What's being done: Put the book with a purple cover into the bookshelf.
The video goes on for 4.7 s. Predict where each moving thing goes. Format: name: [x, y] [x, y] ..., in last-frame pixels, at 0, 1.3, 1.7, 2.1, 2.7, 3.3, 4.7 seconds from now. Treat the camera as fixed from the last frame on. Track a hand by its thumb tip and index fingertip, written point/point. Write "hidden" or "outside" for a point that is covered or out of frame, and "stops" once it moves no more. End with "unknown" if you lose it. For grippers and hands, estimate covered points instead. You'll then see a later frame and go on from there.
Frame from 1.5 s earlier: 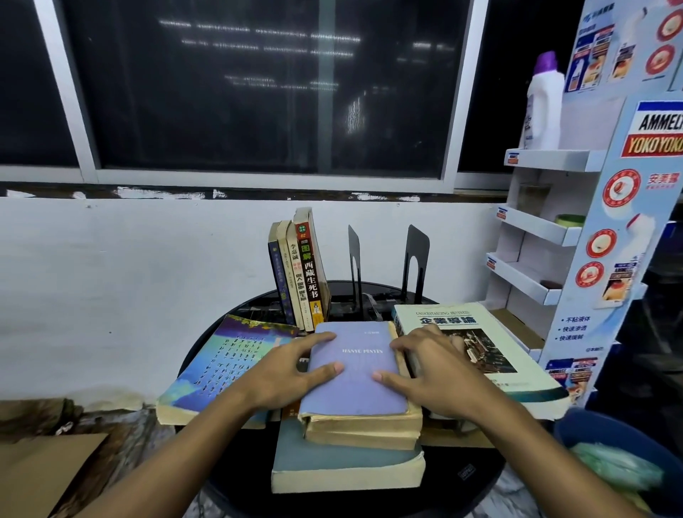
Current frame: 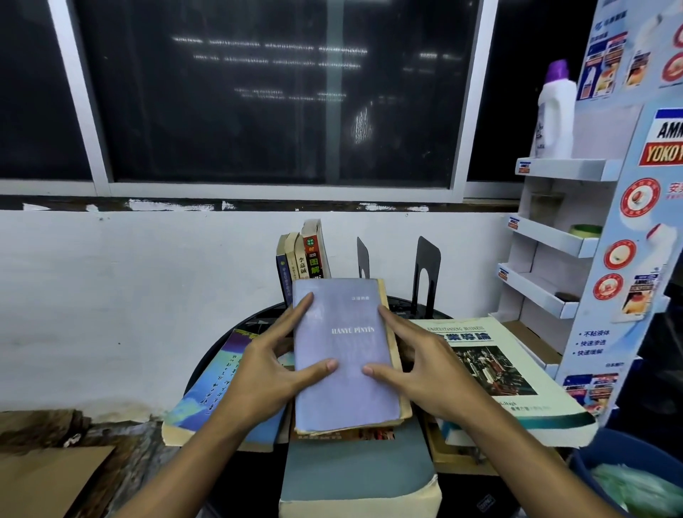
thick purple dictionary: [346, 355] [350, 377] [390, 381] [410, 374] [397, 361] [355, 274] [336, 284]
left hand: [335, 367]/[314, 296] [345, 421]/[318, 336] [381, 426]/[370, 347] [419, 425]/[389, 334] [426, 423]/[384, 329] [326, 272]/[319, 228] [310, 268]/[311, 226]
right hand: [366, 365]/[380, 298] [352, 402]/[365, 309] [395, 388]/[404, 306] [416, 379]/[432, 310] [393, 343]/[413, 292] [352, 253]/[369, 218] [330, 274]/[341, 246]

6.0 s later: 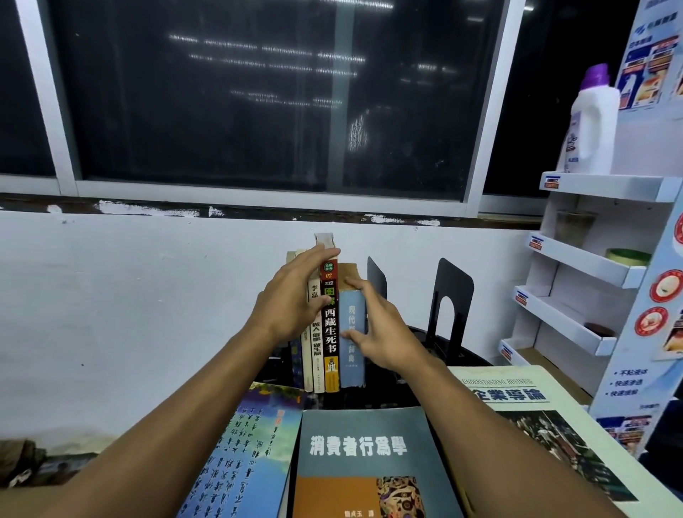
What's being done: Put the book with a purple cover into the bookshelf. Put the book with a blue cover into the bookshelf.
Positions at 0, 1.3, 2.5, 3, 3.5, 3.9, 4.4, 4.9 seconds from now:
blue illustrated paperback: [248, 457] [248, 457] [223, 467] [215, 382] [222, 411] [221, 410] [294, 366] [395, 339]
left hand: [326, 297]/[334, 246] [318, 390]/[323, 339] [199, 480]/[199, 448] [167, 379]/[149, 318] [251, 427]/[218, 327] [247, 435]/[216, 352] [290, 373]/[276, 306] [351, 307]/[347, 260]
right hand: [342, 332]/[347, 279] [379, 447]/[373, 371] outside/[227, 513] [252, 373]/[246, 352] [234, 311]/[230, 316] [214, 337]/[223, 293] [315, 283]/[319, 250] [409, 255]/[416, 226]

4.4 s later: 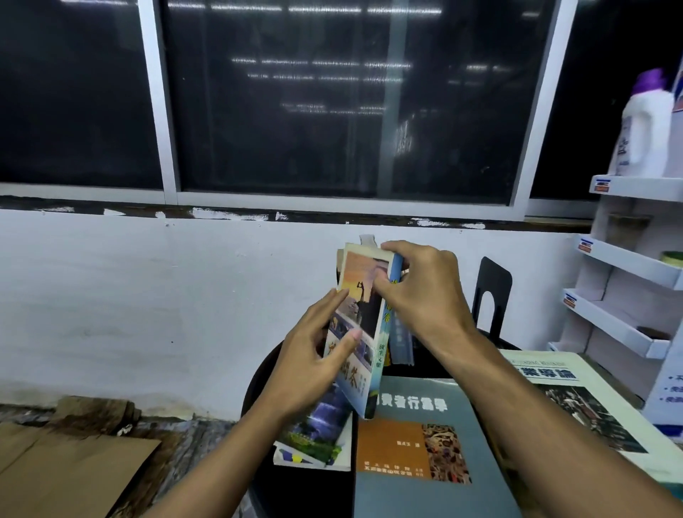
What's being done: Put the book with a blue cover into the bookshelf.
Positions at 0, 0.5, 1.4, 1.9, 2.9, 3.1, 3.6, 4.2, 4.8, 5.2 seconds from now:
blue illustrated paperback: [363, 326] [441, 313] [435, 298] [431, 289] [424, 217] [428, 229] [420, 276] [417, 300] [417, 307] [421, 306]
left hand: [362, 328]/[352, 281] [403, 291]/[401, 253] [394, 298]/[392, 280] [394, 300]/[392, 278] [392, 303]/[387, 280] [393, 302]/[386, 282] [393, 303]/[389, 278] [396, 303]/[397, 272] [392, 304]/[398, 273] [391, 304]/[396, 273]
right hand: [381, 264]/[384, 241] [451, 247]/[458, 225] [443, 242]/[442, 234] [437, 238]/[439, 221] [437, 165]/[442, 150] [439, 180]/[446, 166] [424, 239]/[428, 220] [417, 269]/[416, 250] [412, 275]/[411, 254] [417, 305]/[408, 259]

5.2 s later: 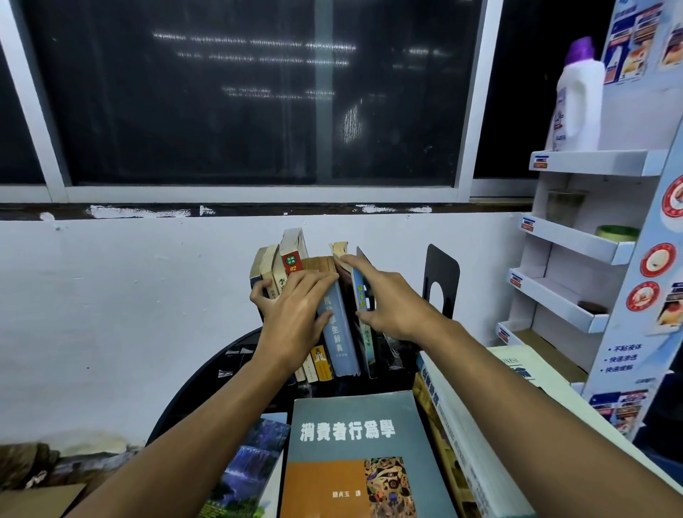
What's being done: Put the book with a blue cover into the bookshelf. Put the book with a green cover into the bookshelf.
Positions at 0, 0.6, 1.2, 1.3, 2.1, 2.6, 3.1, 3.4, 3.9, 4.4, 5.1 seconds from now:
gray-green book with orange band: [363, 470] [363, 470] [363, 470] [363, 470] [363, 470] [365, 495] [365, 494] [366, 495] [362, 480] [344, 423] [335, 436]
left hand: [326, 311]/[329, 273] [327, 312]/[330, 273] [326, 314]/[330, 273] [326, 314]/[330, 274] [327, 339]/[327, 314] [322, 469]/[308, 415] [329, 484]/[314, 427] [336, 490]/[314, 422] [331, 503]/[303, 413] [279, 449]/[260, 366] [274, 508]/[277, 446]
right hand: [355, 309]/[342, 255] [351, 312]/[340, 261] [354, 314]/[339, 261] [354, 314]/[339, 262] [348, 360]/[350, 308] [348, 470]/[368, 405] [350, 477]/[376, 418] [355, 477]/[385, 415] [398, 445]/[390, 399] [399, 396]/[380, 362] [352, 446]/[367, 355]

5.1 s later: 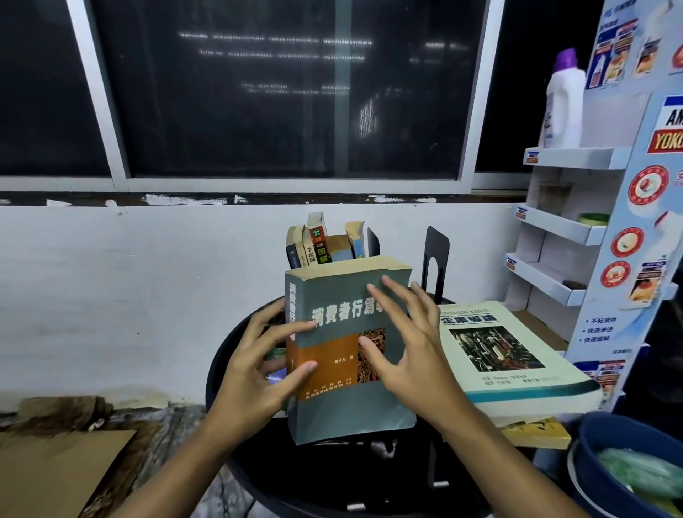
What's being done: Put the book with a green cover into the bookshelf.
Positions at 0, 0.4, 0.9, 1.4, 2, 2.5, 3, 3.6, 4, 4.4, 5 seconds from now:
gray-green book with orange band: [349, 350] [347, 372] [374, 368] [386, 348] [397, 345] [427, 277] [418, 250] [401, 249] [392, 267] stops
left hand: [313, 367]/[316, 328] [337, 397]/[322, 329] [382, 408]/[356, 332] [419, 417]/[376, 327] [417, 404]/[387, 315] [391, 275]/[382, 229] [381, 255]/[378, 218] [371, 260]/[362, 223] stops
right hand: [361, 339]/[371, 282] [325, 352]/[352, 264] [375, 323]/[378, 275] [395, 318]/[415, 273] [402, 302]/[414, 263] [437, 223]/[452, 192] [416, 206]/[429, 178] [395, 209]/[409, 184] [389, 235]/[398, 214] [386, 240]/[391, 220] [383, 245]/[385, 217]

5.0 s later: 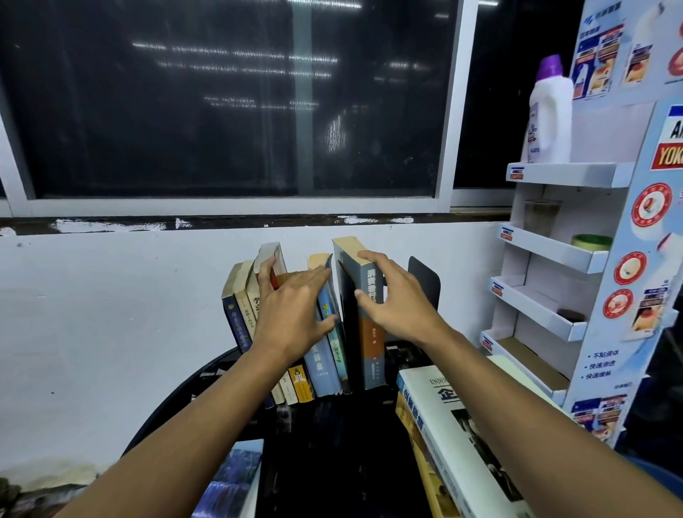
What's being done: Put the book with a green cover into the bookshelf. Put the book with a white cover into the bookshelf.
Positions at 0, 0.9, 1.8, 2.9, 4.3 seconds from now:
gray-green book with orange band: [365, 315] [366, 315] [383, 315] stops
white business textbook: [480, 443] [480, 443] [480, 443] [507, 451] [491, 367]
left hand: [341, 309]/[328, 259] [342, 311]/[326, 261] [404, 365]/[391, 324] [491, 452]/[440, 391] [450, 393]/[446, 334]
right hand: [358, 290]/[358, 252] [362, 309]/[359, 259] [453, 374]/[445, 324] [532, 440]/[523, 385] [512, 369]/[530, 297]

